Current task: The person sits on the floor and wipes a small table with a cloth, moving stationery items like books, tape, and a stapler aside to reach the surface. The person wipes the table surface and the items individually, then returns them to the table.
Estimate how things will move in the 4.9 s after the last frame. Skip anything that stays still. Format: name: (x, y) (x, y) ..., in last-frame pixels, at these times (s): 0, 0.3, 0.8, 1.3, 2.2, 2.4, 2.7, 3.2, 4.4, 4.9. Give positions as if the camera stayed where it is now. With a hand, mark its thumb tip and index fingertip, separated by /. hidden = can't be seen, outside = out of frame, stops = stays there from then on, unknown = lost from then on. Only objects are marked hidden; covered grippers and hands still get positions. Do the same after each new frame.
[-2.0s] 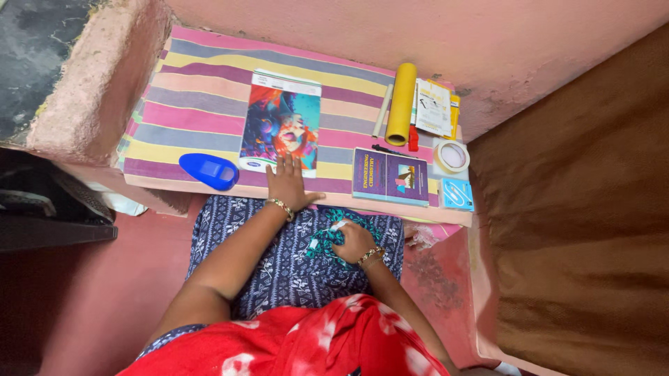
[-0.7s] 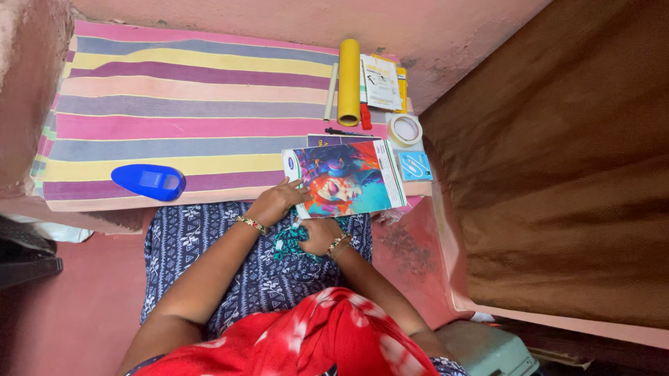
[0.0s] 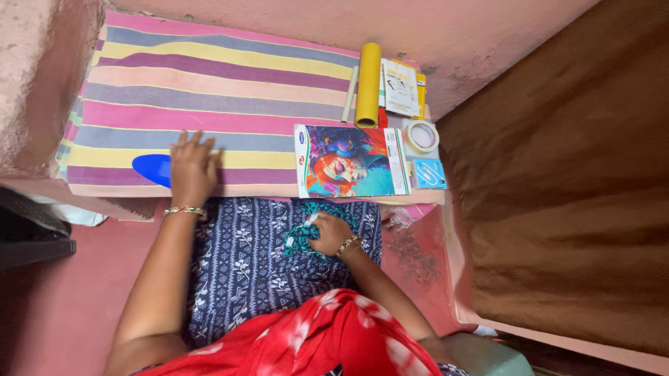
blue plastic tape dispenser: (162, 169) (169, 173) (173, 170) (307, 152) (328, 158) (328, 158) (328, 158) (328, 158) (281, 186) (280, 203)
left hand: (215, 156)/(213, 140) (187, 176)/(136, 152) (193, 173)/(146, 144) (289, 150)/(280, 139) unknown
right hand: (309, 240)/(308, 221) (311, 237)/(310, 220) (311, 237)/(309, 221) (309, 242)/(308, 223) (314, 242)/(312, 223) (315, 242)/(312, 223) (315, 242)/(313, 223) (313, 240)/(311, 221) (303, 257)/(300, 229) (305, 243)/(300, 227)

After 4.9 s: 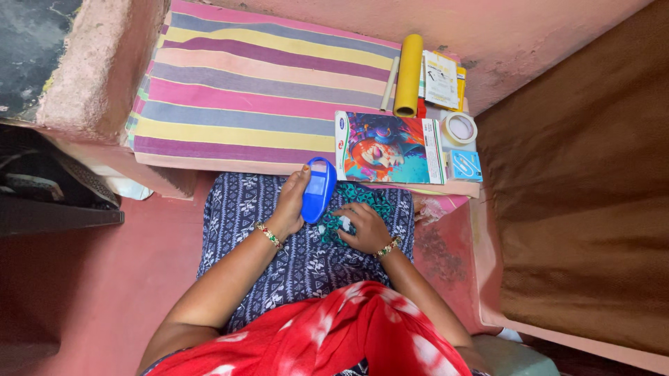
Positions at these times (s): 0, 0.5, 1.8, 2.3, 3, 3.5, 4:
blue plastic tape dispenser: (318, 189) (322, 189) (318, 182) (316, 189) (325, 206) stops
teal and navy patterned cloth: (347, 212) (346, 212) (320, 212) (319, 234) (336, 201) (331, 208) (364, 198)
left hand: (309, 172)/(314, 176) (321, 186)/(320, 176) (297, 179)/(321, 179) (295, 177)/(323, 177) (309, 186)/(335, 184) (305, 181)/(334, 183) (305, 177)/(337, 177)
right hand: (339, 231)/(335, 214) (336, 229)/(334, 212) (334, 226)/(328, 202) (337, 245)/(326, 220) (352, 218)/(344, 187) (345, 226)/(335, 200) (370, 210)/(374, 183)

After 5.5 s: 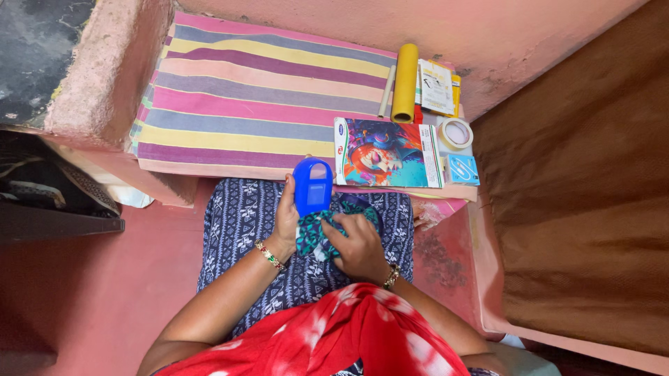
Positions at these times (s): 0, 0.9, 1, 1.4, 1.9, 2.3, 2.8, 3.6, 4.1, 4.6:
notebook with colorful portrait cover: (388, 153) (388, 153) (388, 153) (388, 153) (388, 153) (388, 153) (388, 153) (381, 153) (348, 158) (346, 159)
blue plastic tape dispenser: (313, 188) (317, 210) (319, 196) (306, 186) (210, 135) (222, 145) (221, 143) (220, 150) stops
teal and navy patterned cloth: (322, 232) (333, 199) (330, 208) (326, 223) (330, 220) (329, 217) (330, 218) (324, 233) (318, 174) (379, 170)
left hand: (287, 178)/(318, 172) (302, 189)/(333, 181) (286, 185)/(329, 181) (306, 187)/(315, 183) (221, 132)/(220, 131) (242, 155)/(219, 150) (236, 162)/(194, 148) (330, 179)/(331, 184) (291, 186)/(294, 185) (293, 188)/(295, 183)
right hand: (337, 251)/(322, 223) (339, 217)/(329, 177) (332, 231)/(313, 193) (331, 247)/(304, 227) (334, 228)/(328, 213) (334, 226)/(327, 212) (334, 227)/(327, 213) (325, 254)/(320, 233) (324, 186)/(320, 166) (371, 176)/(379, 156)

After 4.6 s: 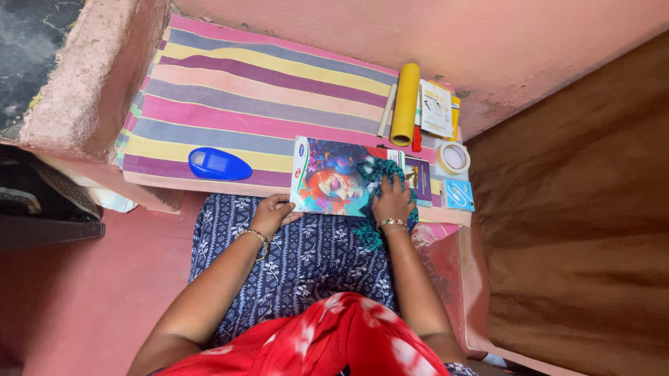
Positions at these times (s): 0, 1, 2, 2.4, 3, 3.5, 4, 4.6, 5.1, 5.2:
notebook with colorful portrait cover: (348, 178) (333, 151) (259, 80) (252, 81) stops
teal and navy patterned cloth: (380, 190) (400, 185) (394, 189) (394, 189) (393, 199) (410, 228) (395, 200) (356, 179) (391, 194) (392, 200)
purple Engineering Chemistry textbook: (416, 180) (416, 180) (416, 180) (416, 180) (416, 180) (416, 180) (386, 179) (369, 171) (362, 173) (361, 175)
left hand: (292, 204)/(294, 199) (283, 145)/(283, 132) (289, 141)/(289, 115) (275, 147)/(276, 117) (364, 211)/(366, 182) (349, 231)/(360, 192) (325, 218)/(319, 171) (325, 220)/(315, 181) (324, 218)/(322, 173) (324, 218)/(322, 173)
right hand: (372, 196)/(382, 176) (396, 180)/(404, 171) (387, 188)/(393, 177) (387, 187)/(393, 176) (382, 198)/(389, 190) (420, 222)/(424, 215) (403, 195)/(404, 182) (317, 164)/(327, 144) (377, 177)/(393, 164) (381, 183)/(399, 171)

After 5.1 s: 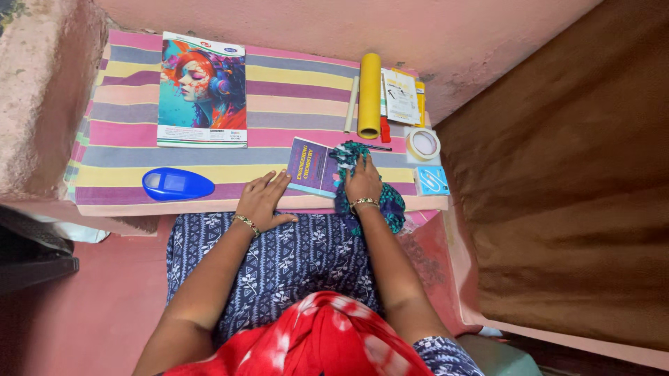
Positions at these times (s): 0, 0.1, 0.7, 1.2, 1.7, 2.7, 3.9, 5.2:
teal and navy patterned cloth: (364, 186) (365, 191) (345, 182) (325, 210) (329, 185) (300, 150) (347, 170) (350, 169)
purple Engineering Chemistry textbook: (325, 170) (325, 172) (315, 149) (296, 181) (303, 183) (300, 187) (269, 142) (182, 79)
left hand: (298, 221)/(288, 175) (298, 220)/(288, 176) (295, 218)/(262, 159) (288, 220)/(267, 163) (289, 239)/(271, 165) (287, 238)/(269, 166) (259, 178)/(251, 166) (347, 130)/(336, 124)
right hand: (347, 170)/(361, 155) (353, 176)/(368, 161) (346, 177)/(354, 165) (323, 216)/(311, 194) (356, 176)/(350, 159) (282, 160)/(285, 148) (345, 173)/(353, 173) (345, 172)/(353, 175)

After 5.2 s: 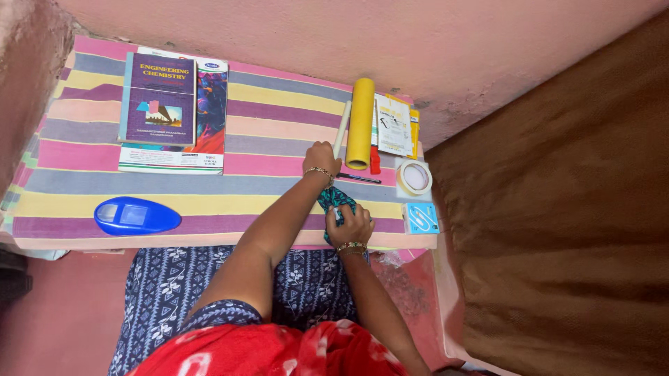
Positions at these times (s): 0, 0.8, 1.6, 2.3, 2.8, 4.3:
teal and navy patterned cloth: (337, 206) (318, 202) (318, 210) (281, 221) (340, 219) (344, 219)
thin white tube: (341, 129) (270, 234) (272, 226) (250, 231) (275, 220) (201, 107)
left hand: (338, 161)/(326, 153) (240, 241)/(242, 228) (246, 234)/(244, 223) (243, 236)/(241, 222) (243, 235)/(237, 230) (321, 176)/(318, 166)
right hand: (331, 209)/(340, 212) (316, 212)/(312, 195) (310, 220)/(309, 201) (257, 237)/(252, 215) (343, 217)/(351, 209) (343, 218)/(350, 214)

